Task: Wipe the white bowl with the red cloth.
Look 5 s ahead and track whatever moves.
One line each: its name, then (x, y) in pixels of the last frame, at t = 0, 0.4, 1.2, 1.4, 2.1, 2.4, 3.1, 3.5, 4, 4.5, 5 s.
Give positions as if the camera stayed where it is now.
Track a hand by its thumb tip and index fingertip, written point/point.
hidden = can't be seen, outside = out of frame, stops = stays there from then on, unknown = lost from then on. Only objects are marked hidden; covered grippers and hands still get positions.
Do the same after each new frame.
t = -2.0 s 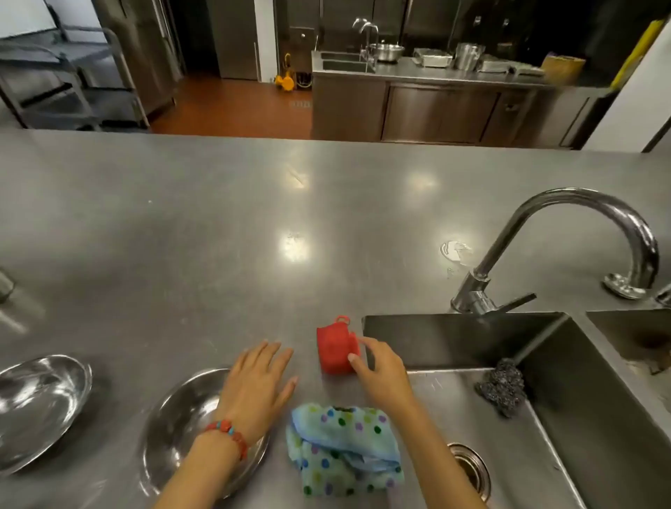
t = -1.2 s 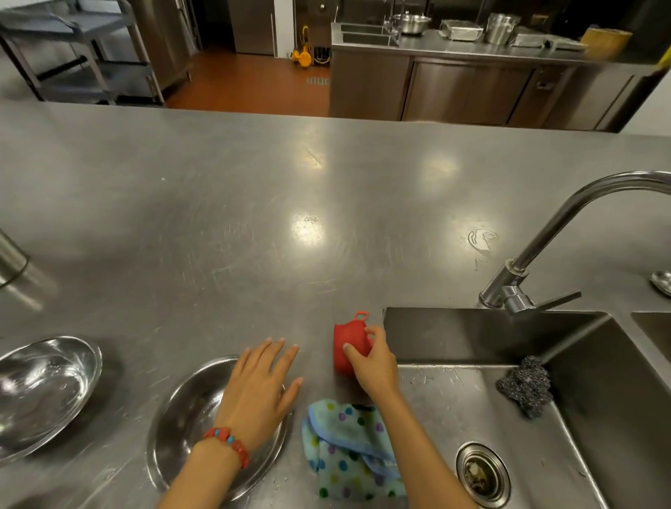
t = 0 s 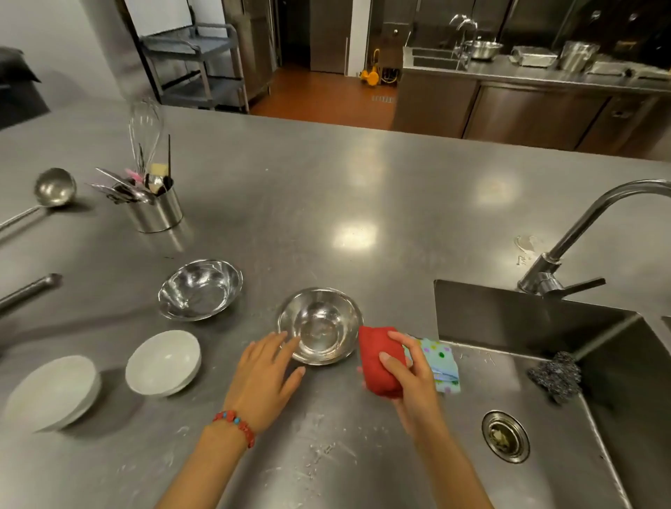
red cloth: (382, 361) (264, 383) (211, 381) (213, 381) (191, 364) (169, 377) (176, 376) (184, 378) (179, 374) (169, 404) (175, 419)
white bowl: (164, 363) (164, 363) (176, 364) (176, 365) (181, 384) (178, 398) (181, 379) (182, 375) (178, 387) (175, 401) (173, 405)
left hand: (311, 359)/(298, 337) (195, 373)/(200, 338) (147, 377)/(142, 364) (147, 377)/(146, 361) (151, 382)/(158, 364) (144, 380)/(165, 363) (149, 373)/(163, 350) (149, 369)/(165, 345) (152, 381)/(164, 357) (150, 392)/(162, 370) (149, 396)/(163, 370)
right hand: (376, 356)/(385, 334) (258, 382)/(275, 369) (212, 376)/(216, 366) (214, 375)/(217, 365) (192, 360)/(199, 345) (167, 381)/(169, 354) (167, 375)/(179, 349) (183, 374)/(196, 351) (181, 368)/(189, 349) (158, 400)/(164, 372) (166, 411)/(172, 397)

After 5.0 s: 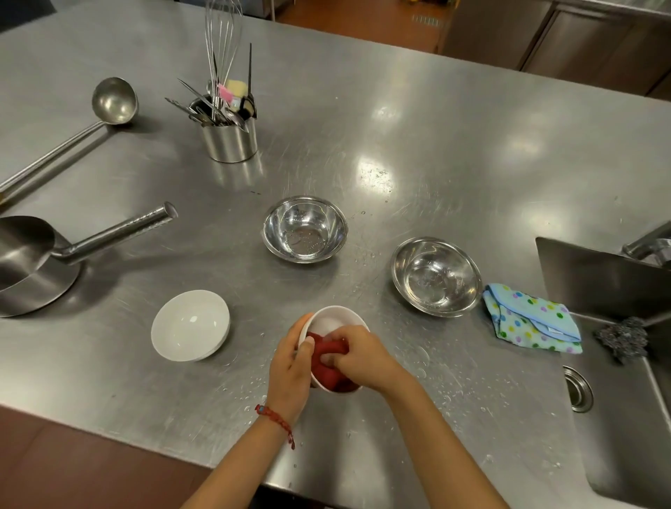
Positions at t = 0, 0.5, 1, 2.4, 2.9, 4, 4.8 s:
red cloth: (330, 361) (348, 312) (349, 303) (242, 320) (234, 320) (210, 304) (231, 305)
white bowl: (335, 348) (299, 315) (279, 290) stops
white bowl: (191, 325) (191, 325) (191, 325) (203, 327) (201, 322) (228, 315) (233, 317)
left hand: (308, 338)/(318, 314) (274, 307)/(281, 297) (252, 292)/(253, 282) (174, 329)/(172, 311) (172, 337)/(168, 307) (196, 295)/(205, 284) (198, 302)/(213, 282)
right hand: (323, 353)/(320, 340) (346, 308)/(351, 288) (346, 300)/(355, 279) (242, 317)/(249, 297) (232, 317)/(239, 296) (210, 310)/(204, 286) (229, 304)/(230, 280)

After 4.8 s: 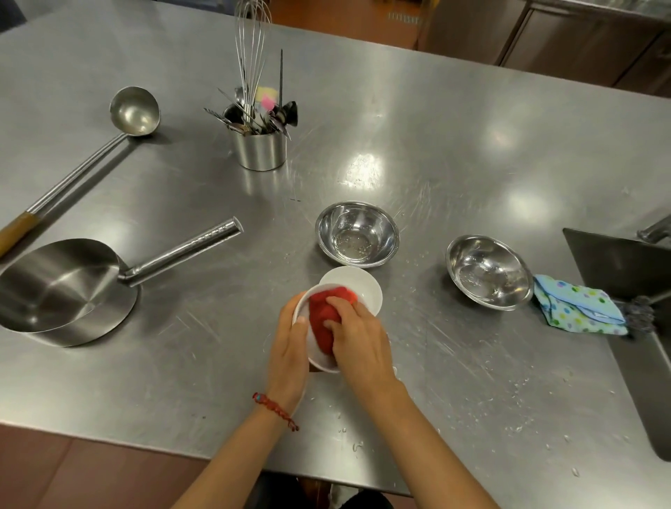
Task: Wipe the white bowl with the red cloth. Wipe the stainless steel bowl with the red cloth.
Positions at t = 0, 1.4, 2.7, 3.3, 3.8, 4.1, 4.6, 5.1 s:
red cloth: (329, 316) (371, 322) (533, 292) (471, 279) (470, 274) (465, 267) (464, 272) (491, 274)
white bowl: (329, 327) (271, 298) stops
left hand: (303, 316)/(313, 294) (244, 291)/(247, 284) (459, 278)/(460, 278) (456, 272)/(463, 267) (456, 271)/(463, 266) (458, 275)/(466, 272) stops
right hand: (330, 315)/(324, 291) (370, 318)/(381, 300) (531, 286)/(542, 270) (471, 276)/(466, 264) (472, 270)/(464, 259) (465, 263)/(464, 250) (463, 269)/(458, 256) (494, 273)/(488, 272)

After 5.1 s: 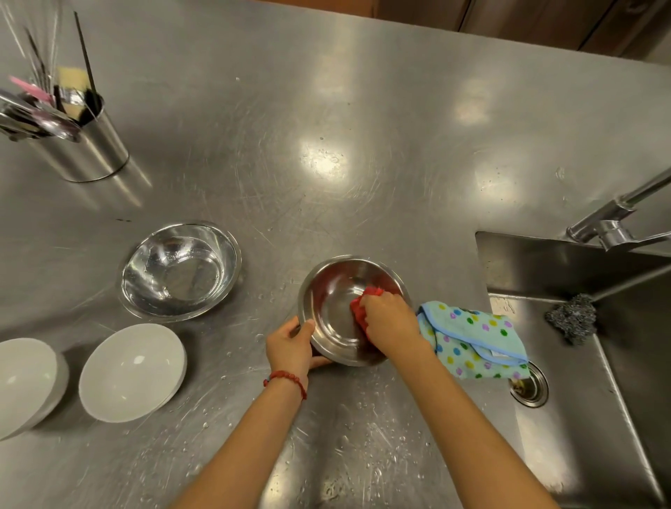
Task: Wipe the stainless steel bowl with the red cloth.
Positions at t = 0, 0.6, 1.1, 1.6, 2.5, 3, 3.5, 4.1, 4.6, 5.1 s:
red cloth: (366, 307) (357, 319) (337, 318) (330, 323) (385, 291) (337, 266) (311, 276) (363, 297) (255, 293) (196, 269)
stainless steel bowl: (354, 310) (351, 309) (347, 314) (341, 309) (340, 309) (343, 310) (343, 308) stops
stainless steel bowl: (179, 271) (179, 271) (179, 271) (179, 271) (179, 271) (179, 271) (179, 271) (179, 271) (179, 271) (204, 273)
left hand: (313, 320)/(317, 312) (306, 304)/(304, 298) (307, 332)/(316, 325) (302, 323)/(309, 312) (303, 321)/(308, 312) (304, 323)/(309, 314) (303, 321)/(310, 314) (282, 324)/(277, 316) (156, 291)/(166, 281) (123, 261)/(125, 246)
right hand: (368, 308)/(365, 304) (359, 315)/(350, 302) (346, 315)/(338, 298) (337, 320)/(324, 311) (384, 289)/(384, 268) (332, 269)/(337, 250) (313, 278)/(308, 259) (361, 293)/(368, 272) (251, 290)/(255, 264) (191, 265)/(202, 244)

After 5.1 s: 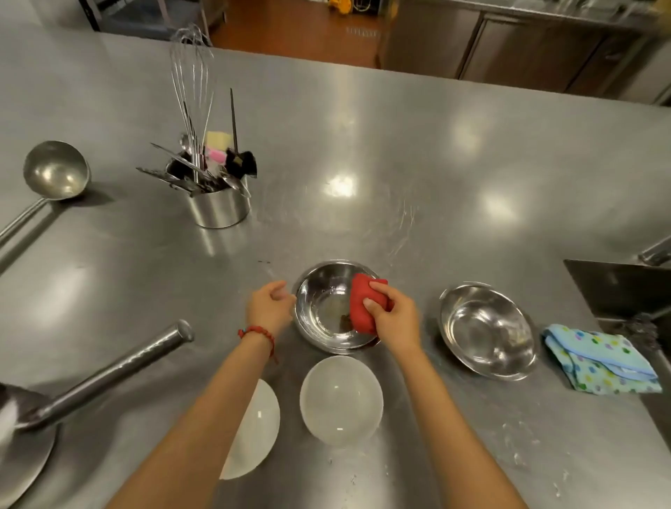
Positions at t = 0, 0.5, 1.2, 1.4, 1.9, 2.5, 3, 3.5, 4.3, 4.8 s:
red cloth: (367, 303) (332, 302) (334, 299) (323, 311) (350, 333) (366, 291) (324, 293) (326, 271) (349, 266) (340, 303)
stainless steel bowl: (339, 306) (347, 309) (348, 303) (349, 305) (351, 309) (347, 306) (347, 301) (353, 310) (355, 309) (348, 300)
left hand: (292, 299)/(283, 285) (304, 304)/(308, 301) (308, 307)/(313, 304) (308, 307)/(311, 308) (310, 311)/(315, 309) (305, 308)/(309, 310) (304, 307)/(310, 309) (307, 312)/(310, 319) (313, 318)/(316, 323) (309, 311)/(315, 313)
right hand: (365, 300)/(369, 281) (329, 303)/(329, 286) (335, 297)/(334, 282) (319, 306)/(317, 291) (347, 326)/(334, 319) (369, 300)/(368, 293) (321, 292)/(322, 276) (325, 276)/(323, 259) (346, 267)/(350, 249) (338, 301)/(333, 283)

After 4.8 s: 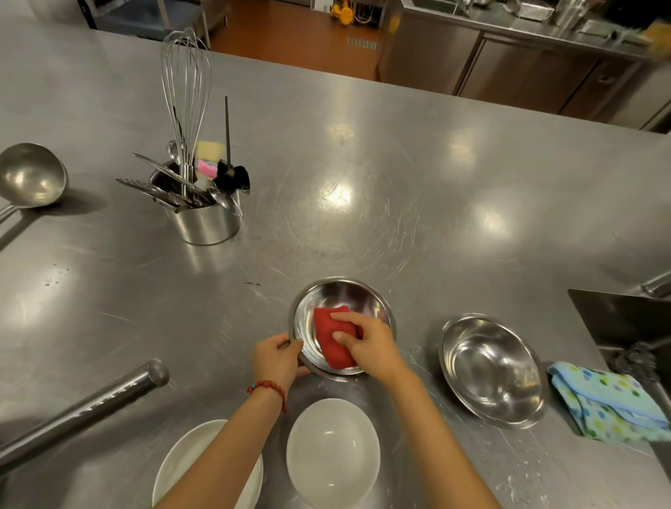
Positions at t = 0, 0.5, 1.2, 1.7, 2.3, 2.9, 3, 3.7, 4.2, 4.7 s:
red cloth: (335, 336) (380, 342) (369, 359) (363, 332) (330, 328) (314, 334) (323, 347) (330, 303) (328, 352) (328, 317)
stainless steel bowl: (343, 329) (336, 329) (336, 332) (326, 328) (335, 323) (339, 326) (338, 326) (334, 322) (339, 331) (339, 324)
left hand: (301, 342)/(308, 346) (294, 345)/(299, 349) (293, 345)/(299, 346) (290, 344)/(279, 325) (295, 343)/(290, 318) (293, 341)/(304, 322) (293, 342)/(303, 328) (288, 342)/(296, 337) (295, 339)/(301, 332) (296, 338)/(301, 332)
right hand: (334, 335)/(329, 313) (387, 338)/(374, 321) (373, 354)/(359, 335) (361, 328)/(356, 310) (331, 327)/(321, 312) (310, 336)/(305, 319) (320, 348)/(309, 332) (334, 304)/(325, 291) (329, 357)/(315, 343) (326, 313)/(329, 296)

